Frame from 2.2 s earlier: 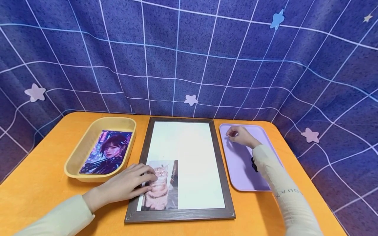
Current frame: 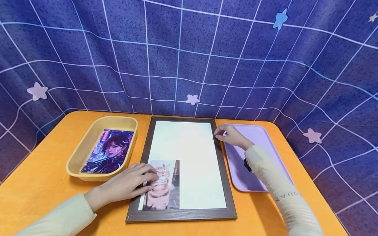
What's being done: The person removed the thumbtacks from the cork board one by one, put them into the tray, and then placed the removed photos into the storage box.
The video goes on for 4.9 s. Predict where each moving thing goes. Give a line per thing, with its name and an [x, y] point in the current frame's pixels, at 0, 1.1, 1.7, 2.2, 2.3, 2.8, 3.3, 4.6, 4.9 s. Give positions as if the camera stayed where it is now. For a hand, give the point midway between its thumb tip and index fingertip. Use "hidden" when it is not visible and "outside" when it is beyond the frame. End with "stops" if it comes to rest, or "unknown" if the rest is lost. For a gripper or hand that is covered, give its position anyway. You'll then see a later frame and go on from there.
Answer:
right hand: [212, 136] [184, 152] [175, 158] [172, 159] [172, 159] [170, 160] stops

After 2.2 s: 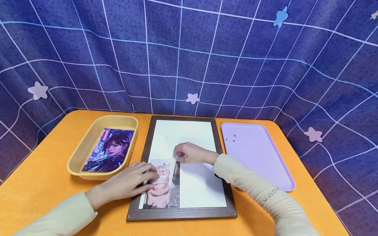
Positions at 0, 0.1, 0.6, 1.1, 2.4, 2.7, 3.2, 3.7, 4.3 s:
left hand: [152, 183] [152, 183] [152, 183] [152, 183] [144, 163] [135, 151] [112, 137] [91, 134] [79, 137]

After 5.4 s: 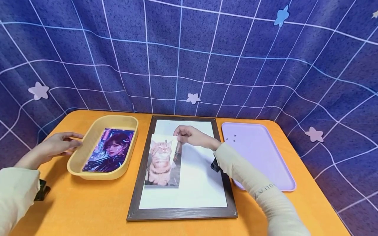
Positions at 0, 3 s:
orange cat photo: [164, 161] [111, 155]
right hand: [172, 138] [120, 126]

